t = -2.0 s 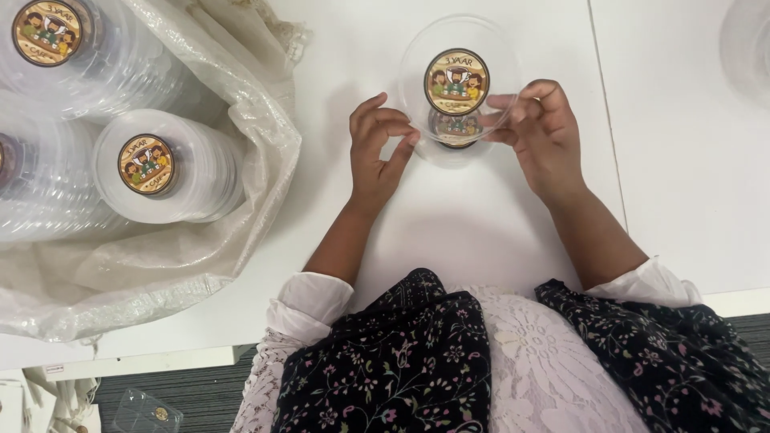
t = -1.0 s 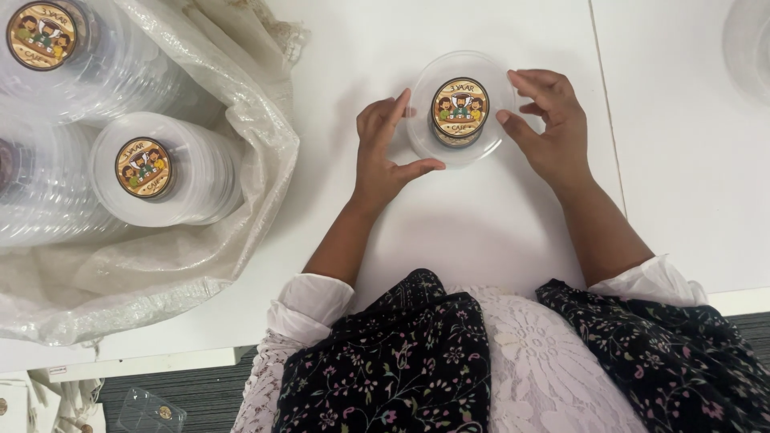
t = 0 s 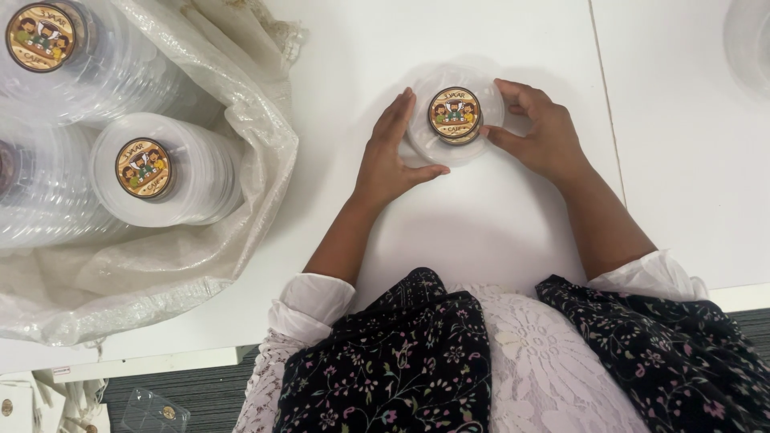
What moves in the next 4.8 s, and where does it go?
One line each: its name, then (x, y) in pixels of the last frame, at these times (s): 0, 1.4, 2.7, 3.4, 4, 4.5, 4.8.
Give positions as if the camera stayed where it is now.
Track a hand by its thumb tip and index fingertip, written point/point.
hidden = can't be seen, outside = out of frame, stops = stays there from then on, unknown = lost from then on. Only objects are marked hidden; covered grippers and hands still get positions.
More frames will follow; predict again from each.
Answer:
clear plastic lid with cartoon sticker: hidden hidden (616, 54) (582, 17) (454, 92) (449, 149) (429, 123)
left hand: (446, 172)/(411, 91) (447, 173)/(412, 94) (452, 165)/(436, 108) (444, 155)/(415, 96) (406, 130)/(410, 129) (401, 131)/(401, 136) (378, 115)/(377, 136)
right hand: (483, 133)/(501, 82) (478, 168)/(490, 76) (565, 97)/(576, 83) (561, 66)/(573, 59) (515, 105)/(514, 75) (490, 126)/(490, 96) (478, 138)/(485, 91)

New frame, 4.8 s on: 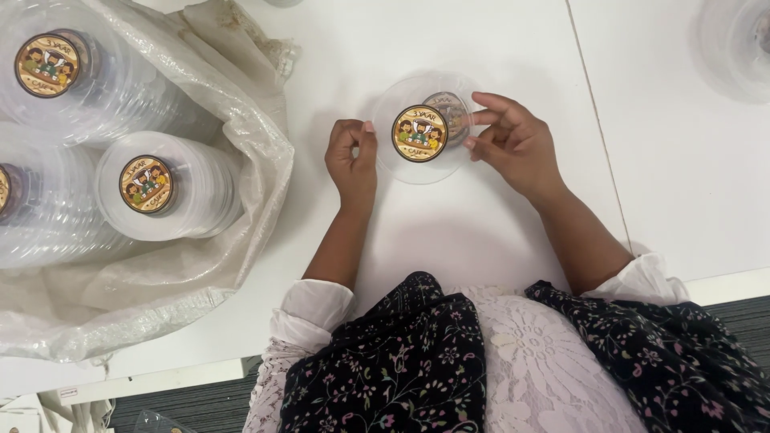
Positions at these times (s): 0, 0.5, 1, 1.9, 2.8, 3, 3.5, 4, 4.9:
clear plastic lid with cartoon sticker: (420, 132) (442, 122) stops
pile of large clear plastic lids: (751, 36) (751, 36) (751, 36) (751, 36) (751, 36) (751, 36) (751, 36) outside outside
clear plastic lid with cartoon sticker: hidden hidden hidden outside (715, 63) (714, 69) (714, 69) (714, 69) hidden
left hand: (371, 126)/(371, 146) (399, 129)/(392, 149) (403, 129)/(395, 150) (356, 147)/(355, 148) (363, 131)/(357, 118) (375, 138)/(365, 122) (443, 178)/(394, 101) (446, 189)/(422, 113) (442, 178)/(413, 105)
right hand: (469, 145)/(474, 100) (486, 114)/(491, 91) (485, 114)/(489, 93) (607, 95)/(643, 55) (679, 108)/(718, 69) outside (648, 90)/(743, 31) (491, 33)/outside (592, 57)/(636, 3)

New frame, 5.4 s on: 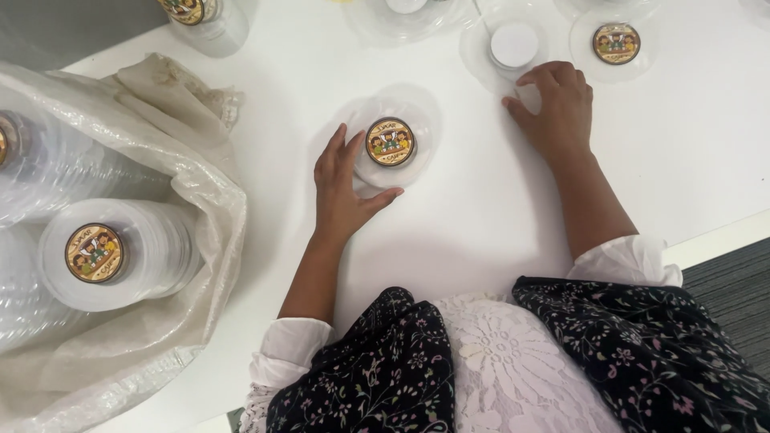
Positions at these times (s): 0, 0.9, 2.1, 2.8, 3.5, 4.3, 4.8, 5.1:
clear plastic lid with cartoon sticker: (514, 45) (514, 55) (373, 149) (383, 127) (383, 130) (390, 134) stops
left hand: (400, 195)/(360, 134) (399, 194)/(358, 135) (348, 168)/(322, 133) (407, 191)/(324, 121) (417, 188)/(333, 118) (425, 180)/(339, 122) stops
right hand: (506, 104)/(522, 82) (505, 86)/(531, 55) (391, 139)/(383, 143) (432, 100)/(421, 83) (412, 127)/(410, 74) (414, 117)/(414, 75) (409, 121)/(410, 83) (407, 123)/(411, 83)

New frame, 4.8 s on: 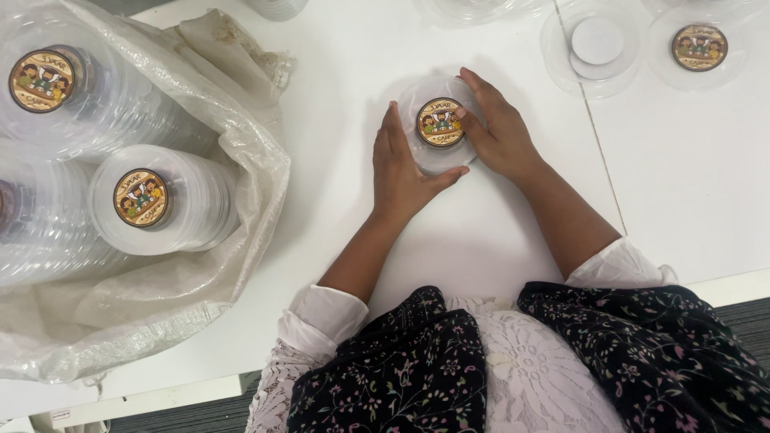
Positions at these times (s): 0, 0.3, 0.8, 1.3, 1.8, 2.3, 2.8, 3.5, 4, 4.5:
clear plastic lid with cartoon sticker: (597, 40) (597, 40) (584, 33) (550, 15) (432, 88) (447, 107) (438, 115) (434, 107) (437, 112) (436, 115)
left hand: (465, 174)/(389, 104) (464, 174)/(386, 102) (462, 167)/(382, 97) (454, 157)/(391, 102) (425, 147)/(374, 101) (467, 179)/(381, 109) (461, 171)/(373, 107) (452, 165)/(381, 87) (440, 167)/(381, 84) (453, 169)/(390, 88)
right hand: (459, 109)/(465, 69) (456, 111)/(466, 69) (561, 72)/(580, 47) (585, 32)/(583, 41) (513, 84)/(506, 80) (474, 114)/(486, 96) (473, 125)/(466, 122) (486, 98)/(489, 80) (480, 108)/(489, 94) (478, 111)/(488, 98)

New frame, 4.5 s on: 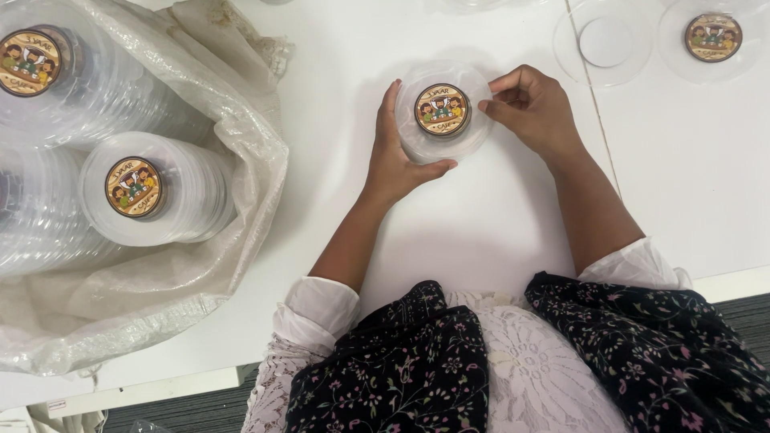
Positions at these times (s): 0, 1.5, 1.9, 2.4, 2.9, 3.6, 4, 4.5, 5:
clear plastic lid with cartoon sticker: (604, 41) (604, 41) (604, 41) (604, 41) (601, 45) (458, 81) (456, 113) stops
left hand: (456, 166)/(394, 81) (467, 171)/(399, 86) (466, 162)/(397, 86) (467, 167)/(390, 84) (457, 153)/(385, 85) (417, 146)/(384, 99) (459, 181)/(386, 93) (470, 184)/(398, 93) (470, 175)/(399, 93)
right hand: (483, 106)/(495, 93) (471, 125)/(481, 66) (470, 122)/(476, 66) (468, 118)/(479, 63) (565, 77)/(591, 58) (546, 56)/(526, 79) (494, 72)/(488, 62) (489, 92)/(488, 54) (489, 88)/(479, 56)

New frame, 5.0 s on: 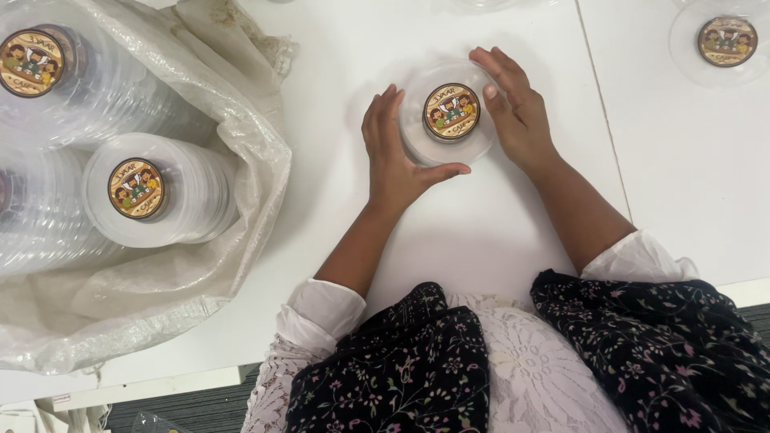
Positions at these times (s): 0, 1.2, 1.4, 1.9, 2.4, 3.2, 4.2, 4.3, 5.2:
clear plastic lid with cartoon sticker: (727, 41) (727, 41) (741, 31) (573, 44) (568, 51) (430, 158) (449, 109) stops
left hand: (469, 174)/(397, 92) (470, 178)/(389, 90) (463, 167)/(384, 88) (438, 145)/(400, 100) (434, 143)/(407, 105) (411, 166)/(409, 131) (470, 173)/(394, 94) (468, 172)/(392, 92) (465, 163)/(394, 87)
right hand: (486, 86)/(477, 54) (503, 75)/(511, 37) (622, 58)/(651, 25) (554, 81)/(589, 47) (525, 86)/outside (463, 130)/(483, 88) (490, 96)/(495, 65) (489, 98)/(494, 65) (474, 111)/(493, 63)

